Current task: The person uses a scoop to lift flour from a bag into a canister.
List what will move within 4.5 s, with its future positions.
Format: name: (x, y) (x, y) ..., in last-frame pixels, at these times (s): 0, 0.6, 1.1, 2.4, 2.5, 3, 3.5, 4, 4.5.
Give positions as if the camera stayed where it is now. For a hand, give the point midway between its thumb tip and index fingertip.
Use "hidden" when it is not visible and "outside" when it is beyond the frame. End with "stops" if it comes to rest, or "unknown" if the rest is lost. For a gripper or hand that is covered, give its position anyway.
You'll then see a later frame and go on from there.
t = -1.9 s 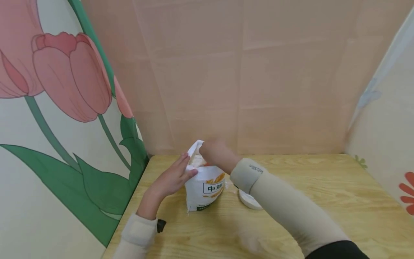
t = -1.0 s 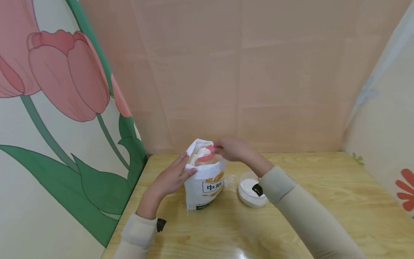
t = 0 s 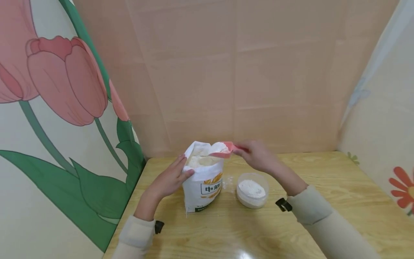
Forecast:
pink plastic scoop: (224, 150) (249, 158) (259, 178) (259, 176) (259, 176) (262, 176) (256, 170) (244, 151) (219, 154)
right hand: (240, 152) (266, 162) (276, 181) (275, 173) (275, 173) (278, 176) (274, 172) (262, 154) (234, 154)

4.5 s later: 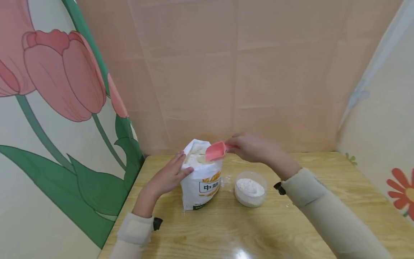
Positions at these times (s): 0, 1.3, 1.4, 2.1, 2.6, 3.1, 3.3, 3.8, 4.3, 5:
pink plastic scoop: (218, 150) (195, 162) (195, 162) (208, 152) (228, 150) (259, 163) (264, 168) (265, 175) (258, 167) (217, 148)
right hand: (234, 151) (206, 165) (207, 164) (225, 152) (247, 152) (277, 165) (281, 169) (282, 175) (275, 168) (233, 149)

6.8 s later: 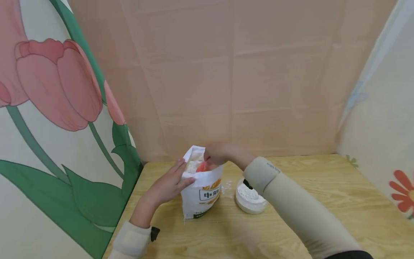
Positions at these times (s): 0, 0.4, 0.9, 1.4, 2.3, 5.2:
pink plastic scoop: (204, 166) (204, 161) (208, 160) (241, 153) (256, 181) hidden
right hand: (217, 165) (221, 158) (227, 158) (260, 154) (272, 179) unknown

